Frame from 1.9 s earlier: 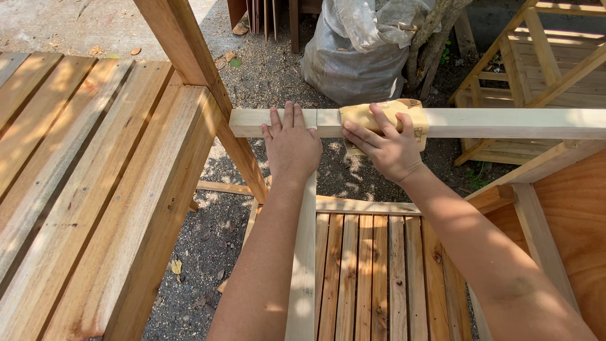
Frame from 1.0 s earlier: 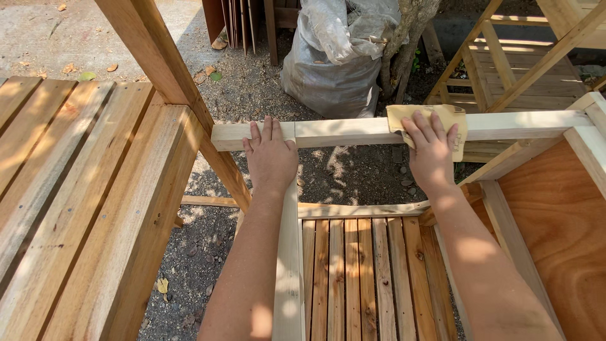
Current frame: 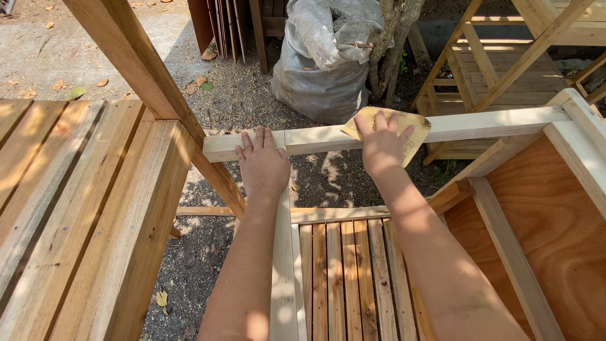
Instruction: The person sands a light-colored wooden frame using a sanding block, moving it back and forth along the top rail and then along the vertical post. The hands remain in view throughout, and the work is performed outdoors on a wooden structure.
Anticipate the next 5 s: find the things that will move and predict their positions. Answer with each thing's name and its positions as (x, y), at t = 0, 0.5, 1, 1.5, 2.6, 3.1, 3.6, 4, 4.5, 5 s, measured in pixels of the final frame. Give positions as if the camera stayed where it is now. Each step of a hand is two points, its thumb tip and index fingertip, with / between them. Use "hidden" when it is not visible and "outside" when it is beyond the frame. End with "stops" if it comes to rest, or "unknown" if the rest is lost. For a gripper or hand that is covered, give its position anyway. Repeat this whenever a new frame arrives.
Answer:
folded sandpaper sheet, tan and dark gray: (388, 131) (465, 130) (328, 129) (269, 138) (280, 145) (282, 141) (286, 143) (287, 139) (282, 140) (273, 139)
left hand: (277, 149)/(264, 129) (275, 149)/(263, 129) (292, 158)/(284, 117) (259, 154)/(267, 128) (300, 158)/(309, 137) (308, 138)/(311, 125) (301, 139)/(313, 123) (302, 148)/(312, 127) (289, 154)/(306, 132) (293, 149)/(300, 125)
right hand: (376, 147)/(359, 117) (444, 141)/(440, 109) (321, 147)/(296, 135) (334, 125)/(335, 107) (325, 125)/(338, 139) (324, 126)/(337, 139) (328, 125)/(337, 141) (331, 123)/(339, 138) stops

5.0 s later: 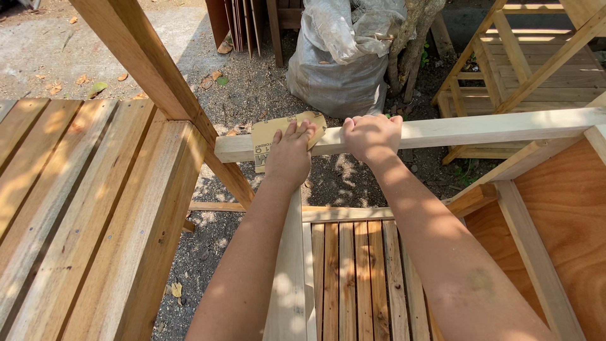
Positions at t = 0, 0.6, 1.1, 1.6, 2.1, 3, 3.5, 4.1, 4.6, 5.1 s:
folded sandpaper sheet, tan and dark gray: (286, 137) (285, 135) (289, 135) (292, 139) (297, 139) (302, 136) (301, 134) (293, 150) (290, 153) (288, 146)
left hand: (307, 148)/(314, 123) (304, 144)/(313, 122) (313, 151)/(320, 124) (318, 158)/(325, 126) (321, 153)/(328, 128) (325, 150)/(332, 122) (326, 149)/(331, 122) (319, 171)/(326, 141) (317, 168)/(322, 142) (315, 160)/(319, 139)

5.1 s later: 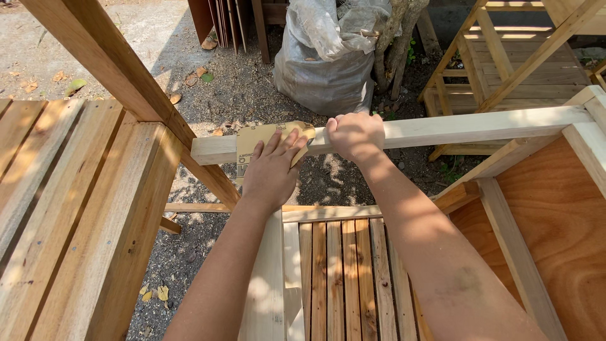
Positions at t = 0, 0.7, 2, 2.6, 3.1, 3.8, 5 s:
folded sandpaper sheet, tan and dark gray: (272, 146) (269, 122) (282, 120) (273, 121) (284, 120) (303, 119) (294, 122)
left hand: (299, 160)/(303, 138) (275, 116)/(268, 136) (284, 118)/(275, 141) (277, 116)/(271, 142) (289, 118)/(283, 145) (303, 119)/(297, 147) (302, 120)/(296, 147)

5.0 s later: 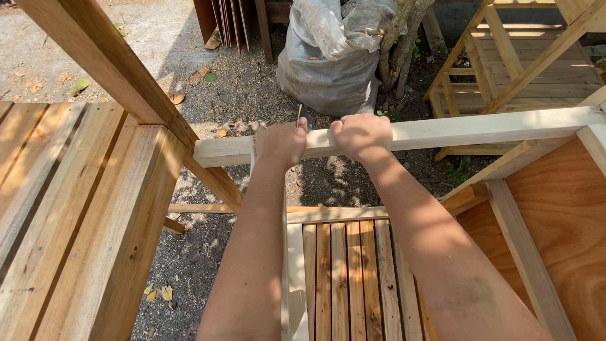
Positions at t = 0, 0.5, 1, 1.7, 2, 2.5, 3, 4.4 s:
folded sandpaper sheet, tan and dark gray: (296, 123) (298, 123) (287, 132) (287, 135) (286, 147) (265, 154) (252, 147) (235, 148)
left hand: (304, 120)/(298, 147) (307, 122)/(298, 151) (299, 124)/(288, 128) (316, 149)/(321, 121) (313, 162)/(318, 140) (291, 161)/(286, 140) (280, 147)/(264, 128) (258, 158)/(248, 132)
right hand: (339, 122)/(347, 137) (338, 123)/(347, 138) (339, 122)/(346, 135) (338, 121)/(346, 135) (340, 121)/(346, 135) (341, 121)/(346, 133) (340, 119)/(347, 131) (273, 139)/(285, 121)

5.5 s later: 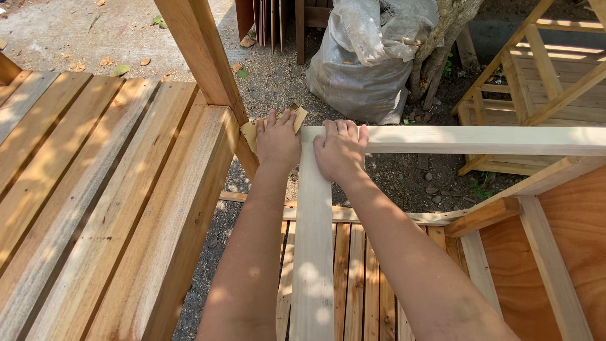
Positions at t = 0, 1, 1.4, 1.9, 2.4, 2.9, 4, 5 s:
folded sandpaper sheet, tan and dark gray: (275, 129) (282, 127) (272, 127) (269, 124) (273, 123) (267, 122) (292, 123) (293, 124)
left hand: (297, 132)/(293, 111) (316, 127)/(305, 108) (303, 125)/(297, 109) (297, 123)/(292, 108) (298, 123)/(283, 105) (292, 124)/(280, 107) (321, 125)/(315, 110) (322, 127)/(316, 113)
right hand: (321, 138)/(330, 122) (374, 130)/(381, 125) (371, 120)/(378, 132) stops

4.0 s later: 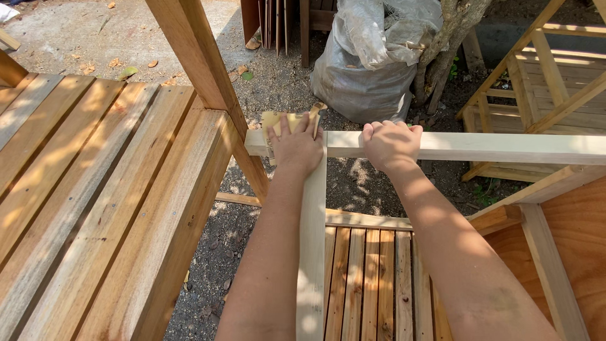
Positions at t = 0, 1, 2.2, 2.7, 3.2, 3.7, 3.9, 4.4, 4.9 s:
folded sandpaper sheet, tan and dark gray: (291, 127) (292, 129) (307, 128) (306, 118) (308, 118) (345, 105) (352, 111) (355, 125) (283, 117)
left hand: (319, 130)/(315, 115) (321, 132)/(316, 118) (330, 136)/(324, 120) (315, 122)/(306, 142) (315, 123)/(305, 138) (346, 102)/(343, 126) (330, 92)/(337, 107) (306, 148)/(272, 136) (300, 144)/(262, 134)
right hand: (369, 127)/(377, 137) (368, 129)/(376, 139) (370, 129)/(377, 139) (369, 130)/(377, 140) (369, 132)/(377, 141) (360, 134)/(375, 112) (352, 130)/(356, 107) (356, 149)/(360, 134) (285, 128)/(304, 128)

